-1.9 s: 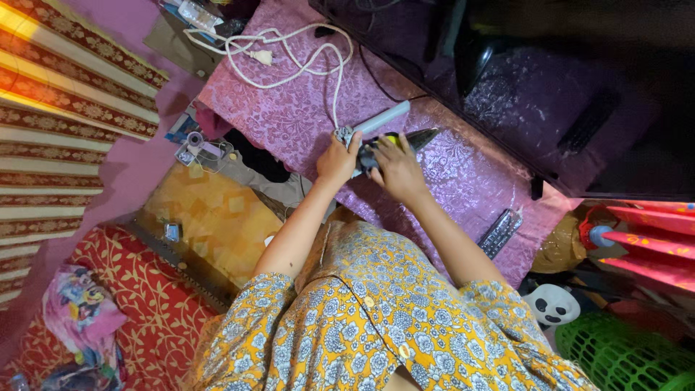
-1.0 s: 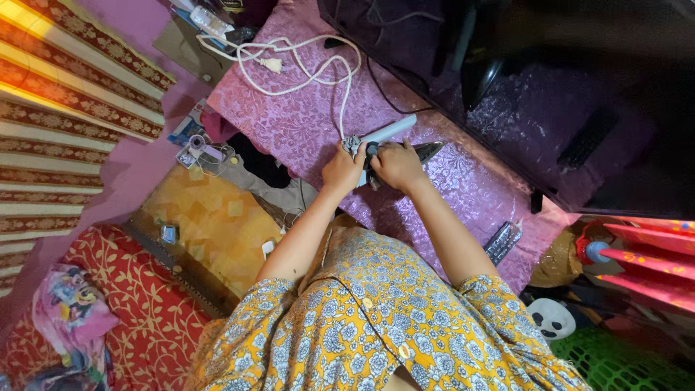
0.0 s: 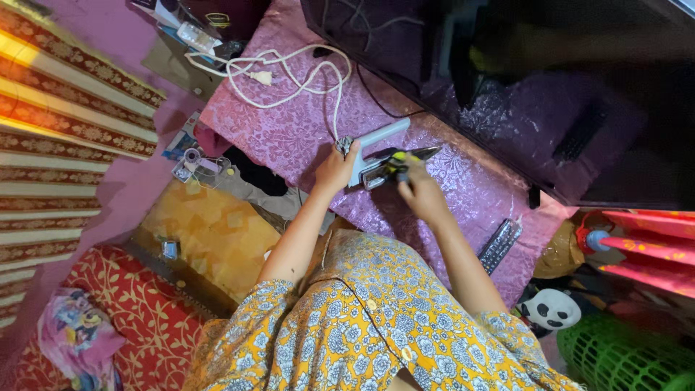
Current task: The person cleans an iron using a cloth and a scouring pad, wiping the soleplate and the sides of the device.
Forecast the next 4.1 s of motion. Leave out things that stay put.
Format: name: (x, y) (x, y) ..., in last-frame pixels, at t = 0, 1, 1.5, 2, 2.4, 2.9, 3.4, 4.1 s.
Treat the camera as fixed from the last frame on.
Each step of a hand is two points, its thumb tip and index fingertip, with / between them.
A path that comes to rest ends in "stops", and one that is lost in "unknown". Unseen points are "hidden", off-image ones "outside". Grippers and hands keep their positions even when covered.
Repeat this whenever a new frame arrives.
light blue iron with white cord: (382, 159) (388, 166) (396, 177) (390, 182) (388, 182) (391, 181) stops
grey and yellow cloth: (400, 166) (423, 175) (454, 175) (418, 161) (423, 164) (432, 166) (431, 166) (430, 171)
left hand: (357, 144)/(341, 146) (365, 147)/(351, 145) (372, 154)/(355, 149) (372, 160)/(355, 149) (372, 160)/(352, 147) (373, 164)/(355, 146) (375, 165)/(357, 145) (375, 170)/(360, 142)
right hand: (400, 182)/(404, 174) (407, 185)/(412, 171) (454, 175)/(454, 172) (400, 173)/(397, 146) (395, 166)/(388, 148) (411, 169)/(409, 152) (418, 175)/(421, 153) (408, 179)/(411, 156)

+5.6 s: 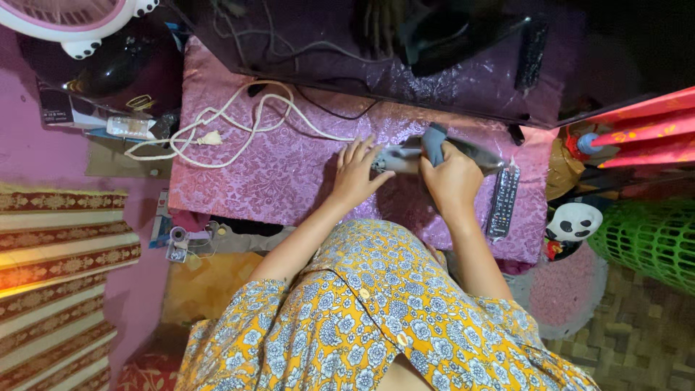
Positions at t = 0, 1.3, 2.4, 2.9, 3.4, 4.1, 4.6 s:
light blue iron with white cord: (424, 161) (384, 163) (348, 154) (340, 152) (343, 159) (352, 153) (346, 163)
grey and yellow cloth: (434, 143) (404, 154) (348, 140) (357, 159) (376, 177) (381, 159) (368, 165)
left hand: (389, 173)/(380, 144) (390, 144)/(390, 123) (295, 132)/(318, 114) (283, 128)/(306, 100) (295, 121)/(316, 124) (320, 110)/(331, 113) (313, 122)/(312, 116)
right hand: (422, 155)/(435, 153) (400, 164)/(386, 155) (331, 154)/(347, 126) (345, 201)/(325, 173) (368, 205)/(348, 173) (370, 177)/(362, 142) (357, 170)/(361, 132)

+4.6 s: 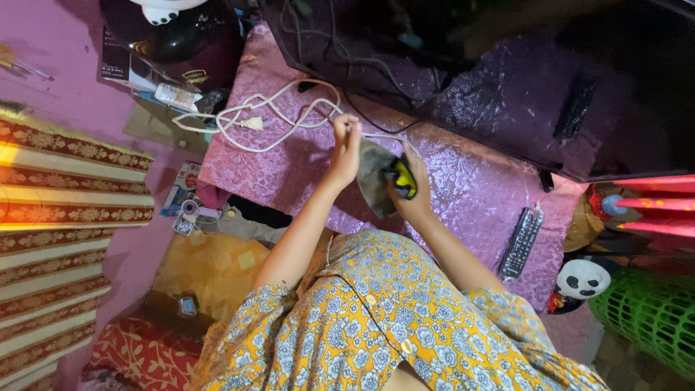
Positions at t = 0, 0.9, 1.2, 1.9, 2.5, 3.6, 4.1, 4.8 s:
light blue iron with white cord: (378, 172) (384, 181) (386, 185) (386, 187) (390, 182) (383, 165) (364, 164) (379, 170)
grey and yellow cloth: (402, 177) (414, 184) (396, 169) (391, 171) (396, 164) (412, 182) (399, 185) (384, 145)
left hand: (356, 127)/(356, 120) (368, 138)/(368, 117) (377, 141)/(378, 119) (375, 141)/(378, 121) (381, 133)/(397, 128) (351, 114)/(380, 118) (332, 118)/(361, 113) (346, 142)/(361, 115)
right hand: (389, 180)/(403, 145) (399, 182)/(407, 172) (386, 170)/(392, 154) (385, 172)/(388, 154) (390, 168)/(394, 147) (391, 191)/(407, 157) (375, 218)/(372, 176) (362, 151)/(376, 120)

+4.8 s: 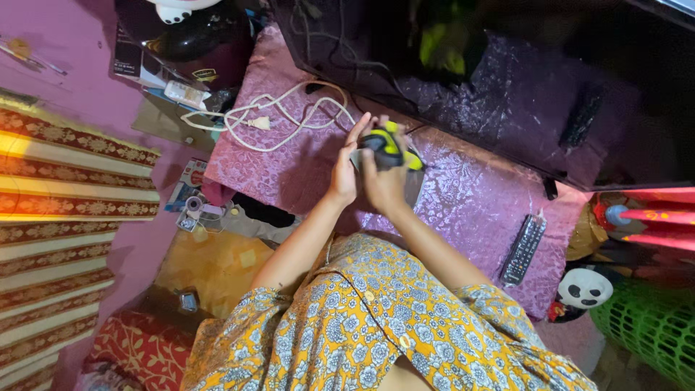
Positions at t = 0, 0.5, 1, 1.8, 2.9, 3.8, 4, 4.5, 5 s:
light blue iron with white cord: (382, 172) (385, 170) (383, 176) (384, 176) (426, 169) (425, 172) (423, 164) (420, 170) (409, 167)
grey and yellow cloth: (388, 147) (403, 160) (413, 177) (418, 165) (463, 154) (455, 151) (441, 180) (449, 155) (437, 147)
left hand: (350, 143)/(365, 117) (357, 142)/(358, 116) (343, 139)/(351, 125) (343, 145)/(360, 141) (410, 183)/(402, 167) (412, 173)/(398, 171) (414, 172)/(399, 172) (411, 175)/(397, 174) (399, 168)/(384, 175)
right hand: (365, 152)/(380, 123) (390, 162)/(393, 153) (395, 189)/(397, 177) (399, 180)/(400, 170) (459, 142)/(471, 133) (437, 160)/(456, 128) (429, 190)/(428, 164) (429, 160)/(456, 131) (424, 154)/(440, 123)

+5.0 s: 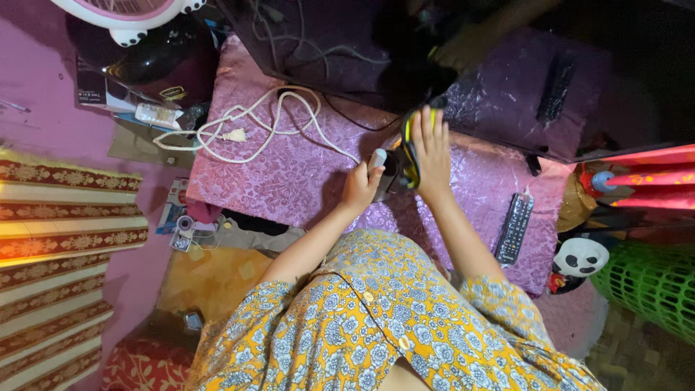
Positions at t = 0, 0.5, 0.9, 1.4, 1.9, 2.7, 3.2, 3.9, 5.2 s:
grey and yellow cloth: (417, 143) (411, 172) (419, 151) (419, 136) (412, 174) (412, 138) (404, 191) (402, 192) (417, 171)
left hand: (383, 168)/(370, 176) (380, 168)/(369, 172) (377, 172)/(372, 170) (376, 177)/(371, 171) (370, 171)/(365, 172) stops
right hand: (405, 152)/(417, 120) (402, 183)/(403, 156) (408, 149)/(423, 130) (419, 134)/(420, 130) (415, 163)/(408, 157) (404, 135)/(407, 132) (392, 186)/(393, 180) (385, 183)/(391, 178) (395, 162)/(398, 162)

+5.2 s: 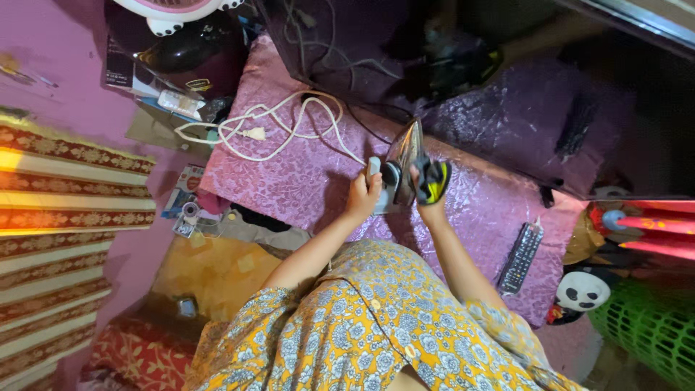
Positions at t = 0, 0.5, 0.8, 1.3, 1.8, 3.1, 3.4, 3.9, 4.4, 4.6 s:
grey and yellow cloth: (432, 180) (427, 136) (430, 199) (425, 132) (422, 198) (421, 196) (418, 126) (425, 207) (418, 165) (423, 172)
left hand: (380, 176)/(378, 181) (380, 177)/(376, 181) (380, 177)/(377, 182) (382, 179)/(378, 176) (381, 178)/(376, 184) (381, 182)/(377, 170) (384, 185)/(380, 176) (384, 183)/(379, 178) (389, 183)/(384, 173) (393, 184)/(386, 176)
right hand: (411, 170)/(413, 170) (408, 130)/(414, 136) (411, 181)/(413, 185) (411, 123)/(419, 126) (407, 182)/(412, 180) (420, 178)/(421, 179) (435, 115)/(422, 120) (409, 189)/(413, 189) (413, 188)/(404, 161) (413, 189)/(407, 163)

